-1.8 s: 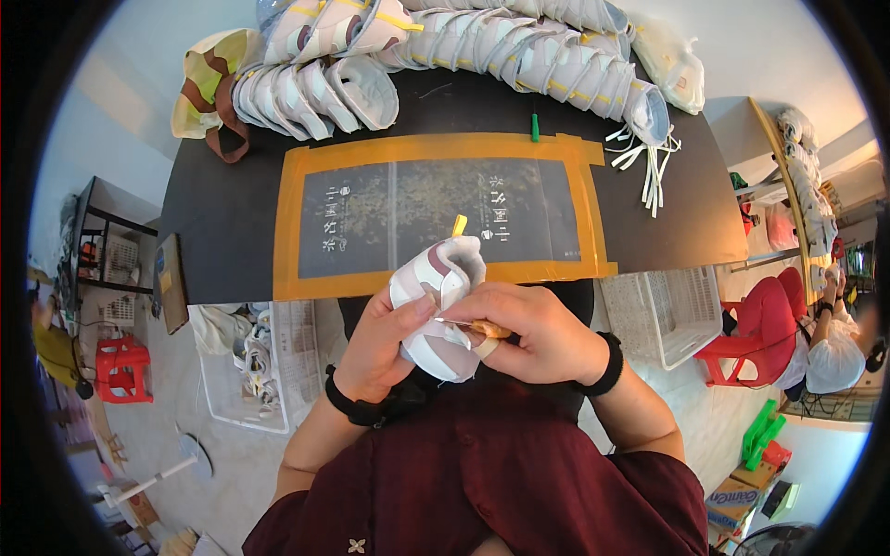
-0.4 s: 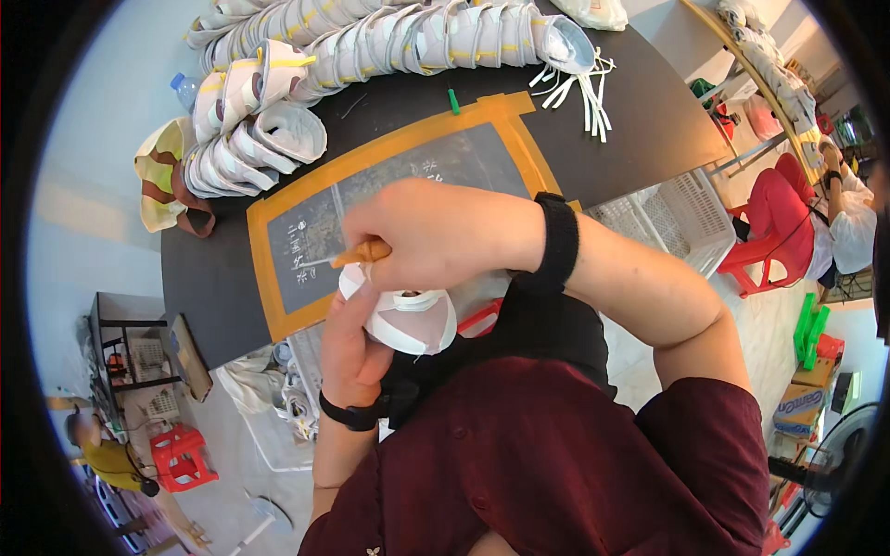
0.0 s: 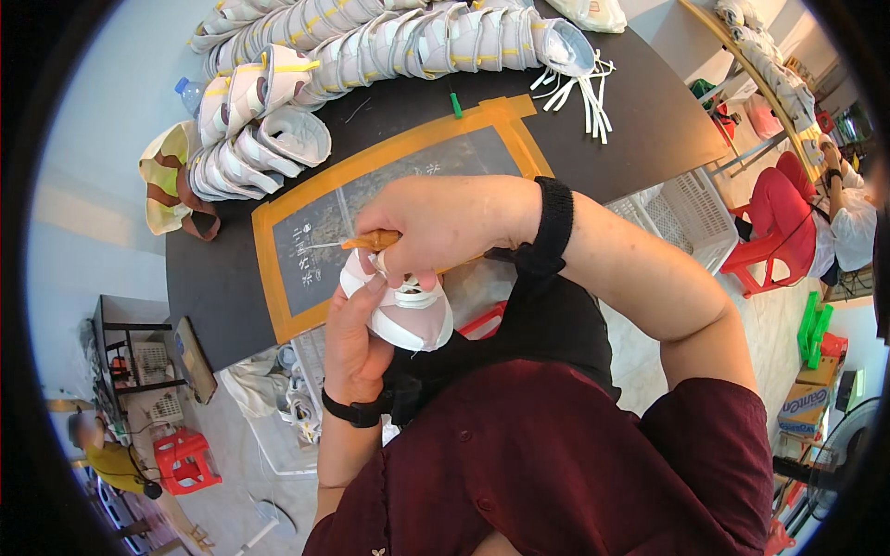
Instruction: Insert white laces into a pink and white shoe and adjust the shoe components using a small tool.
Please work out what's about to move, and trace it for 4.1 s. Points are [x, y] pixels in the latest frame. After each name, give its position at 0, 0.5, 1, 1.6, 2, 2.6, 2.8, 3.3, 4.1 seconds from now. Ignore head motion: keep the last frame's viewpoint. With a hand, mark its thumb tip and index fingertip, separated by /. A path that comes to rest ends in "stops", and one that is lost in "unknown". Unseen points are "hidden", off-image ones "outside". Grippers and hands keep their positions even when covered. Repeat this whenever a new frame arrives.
pink and white shoe upper: [400, 303] [399, 304] [393, 308] [377, 305] [385, 303] [374, 275] [370, 275] [362, 265] [361, 224]
wooden-handled lacing hook tool: [363, 242] [368, 240] [356, 259] [337, 265] [334, 267] [406, 257] [404, 259] [404, 250] [426, 242]
white shoelace: [409, 292] [405, 295] [377, 293] hidden hidden [390, 288] [391, 288] [392, 277] [394, 223]
left hand: [378, 279]/[375, 243] [373, 279]/[376, 248] [358, 285]/[365, 255] [341, 290]/[343, 255] [346, 286]/[344, 250] [371, 289]/[362, 252] [378, 291]/[365, 253] [382, 279]/[366, 247] [374, 231]/[367, 215]
right hand: [393, 277]/[384, 269] [394, 277]/[380, 279] [390, 289]/[368, 292] [359, 294]/[352, 275] [361, 283]/[344, 267] [403, 278]/[402, 260] [407, 278]/[403, 259] [406, 270]/[401, 248] [432, 250]/[419, 234]

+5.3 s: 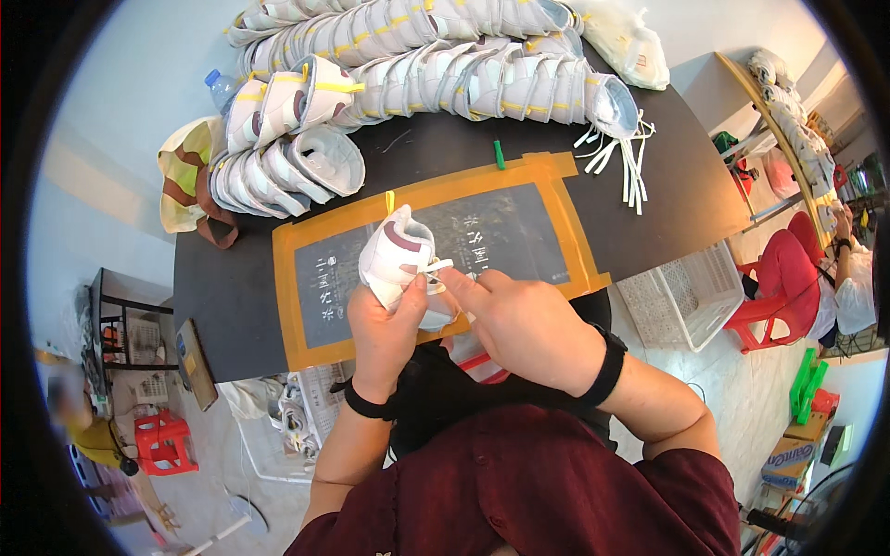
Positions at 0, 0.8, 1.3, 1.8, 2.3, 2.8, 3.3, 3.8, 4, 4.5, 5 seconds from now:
pink and white shoe upper: [403, 267] [416, 262] [416, 265] [413, 262] [415, 274] [434, 303] [436, 302] [412, 298] [392, 255] [439, 285] [449, 285]
wooden-handled lacing hook tool: [464, 303] hidden hidden hidden [501, 238] [460, 272] [453, 262] [493, 280] [517, 290] [484, 275] [462, 330]
white shoelace: [437, 268] [426, 270] [423, 276] [426, 276] [433, 292] [450, 317] [452, 311] [431, 301] [432, 295] [433, 280] [444, 277]
left hand: [417, 280]/[416, 263] [409, 270]/[410, 260] [408, 270]/[411, 263] [410, 267]/[408, 259] [406, 286]/[408, 253] [423, 297]/[419, 264] [417, 302]/[417, 266] [385, 297]/[387, 264] [425, 292]/[416, 276] [425, 346]/[431, 306] [419, 303]/[431, 285]
right hand: [479, 314]/[451, 275] [441, 284]/[441, 287] [451, 288]/[445, 271] [426, 275]/[435, 273] [490, 265]/[485, 245] [454, 301]/[457, 301] [452, 284]/[447, 272] [469, 340]/[459, 297] [475, 303]/[472, 263] [477, 288]/[471, 265] [470, 337]/[461, 321]

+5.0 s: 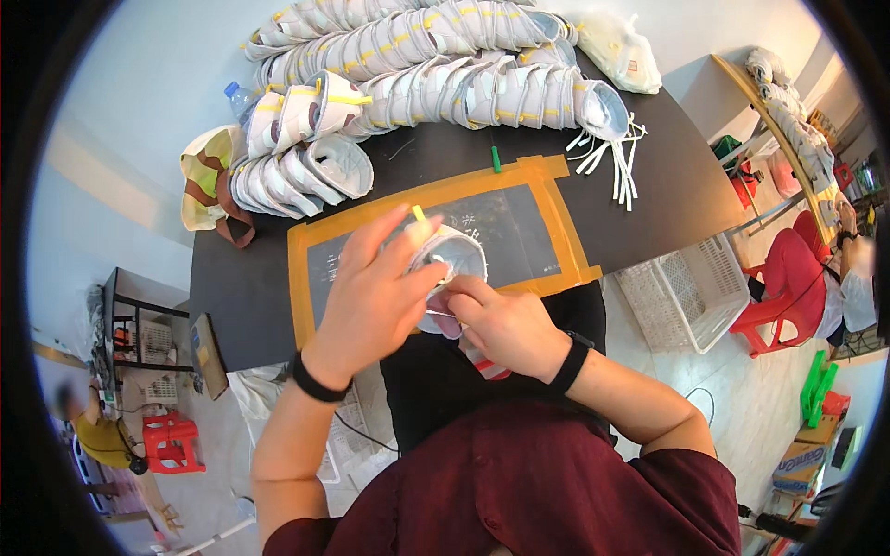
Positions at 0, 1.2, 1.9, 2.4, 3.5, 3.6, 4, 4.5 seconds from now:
pink and white shoe upper: [446, 275] [447, 262] [438, 258] [438, 257] [432, 263] [433, 263] [425, 262] [425, 263]
wooden-handled lacing hook tool: [460, 320] [476, 295] hidden hidden hidden hidden hidden hidden
left hand: [418, 290]/[429, 272] [463, 326]/[469, 286] [458, 320]/[463, 287] [455, 317]/[458, 282] [449, 325]/[449, 289] [445, 328]/[447, 288] [439, 331]/[444, 283] [437, 334]/[443, 287]
right hand: [467, 326]/[459, 311] [484, 289]/[490, 276] [475, 266]/[476, 254] [470, 259]/[471, 252] [458, 249]/[458, 248] stops

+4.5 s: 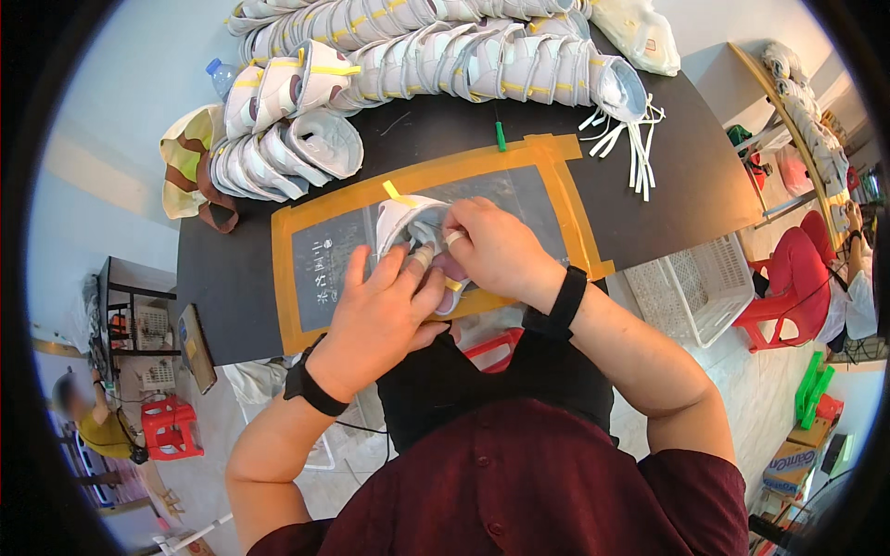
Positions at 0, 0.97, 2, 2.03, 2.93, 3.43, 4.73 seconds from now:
wooden-handled lacing hook tool: hidden [453, 253] [432, 278] [432, 278] [424, 273] [425, 274] hidden
white shoelace: hidden [430, 216] [418, 249] [416, 249] [417, 255] hidden hidden
left hand: [433, 328]/[440, 278] [411, 225]/[405, 214] [409, 227]/[404, 220] [405, 227]/[402, 221] [414, 233]/[423, 223] [409, 222]/[407, 215] [411, 219]/[408, 212]
right hand: [455, 235]/[455, 229] [440, 253]/[453, 234] [436, 290]/[438, 249] [436, 290]/[438, 247] [432, 284]/[438, 242] [429, 284]/[431, 235] [421, 281]/[427, 237]

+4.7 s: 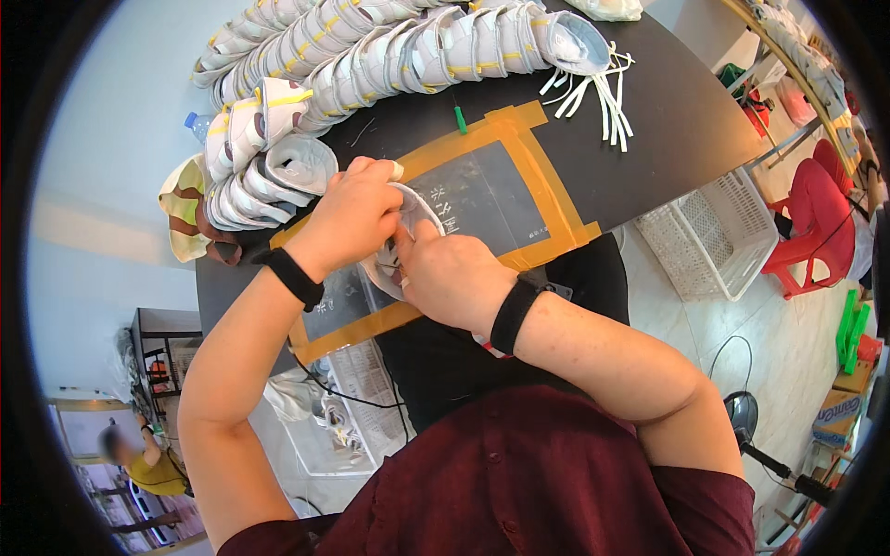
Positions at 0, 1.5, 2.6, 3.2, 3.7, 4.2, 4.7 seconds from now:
pink and white shoe upper: [402, 239] [387, 252] [386, 249] [383, 251] [386, 255] stops
left hand: [389, 219]/[385, 214] [372, 228]/[365, 225] [369, 225]/[366, 224] [372, 227]/[371, 225] [352, 249]/[361, 234] [376, 262]/[354, 265] [368, 272]/[361, 264]
right hand: [408, 277]/[408, 234] [398, 271]/[397, 235] [405, 276]/[397, 231] [406, 273]/[402, 245] [409, 280]/[406, 245] [422, 284]/[415, 258] [430, 288]/[417, 265]

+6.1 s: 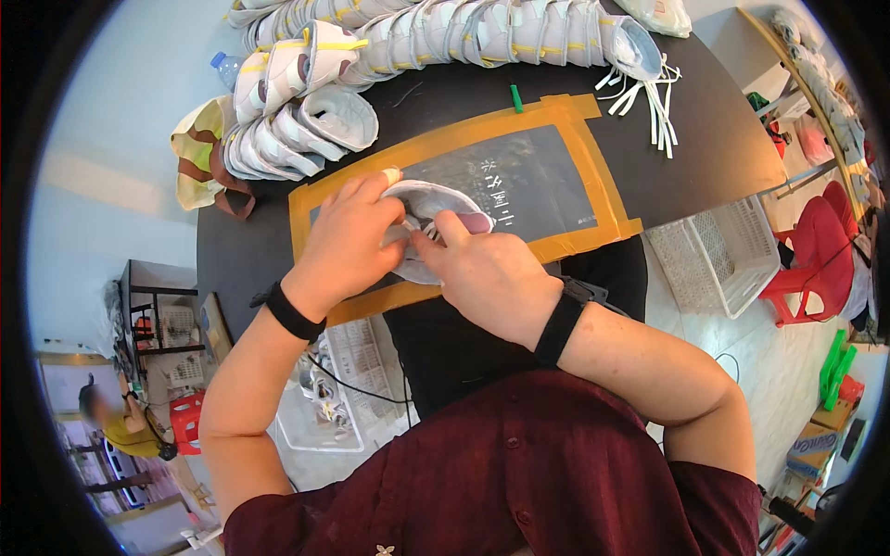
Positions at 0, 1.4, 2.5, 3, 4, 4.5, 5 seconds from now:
white shoelace: [424, 232] [409, 225] [406, 219] [402, 220] [417, 229] [425, 234] [420, 226]
left hand: [395, 238]/[396, 222] [389, 223]/[390, 219] [387, 227]/[384, 220] [385, 225]/[380, 218] [394, 226]/[389, 191] [411, 226]/[402, 193] [404, 203]/[398, 180]
right hand: [455, 270]/[428, 235] [446, 266]/[419, 230] [439, 258]/[421, 237] [440, 263]/[410, 224] [440, 275]/[418, 232] [441, 236]/[429, 201] [434, 215]/[411, 194]

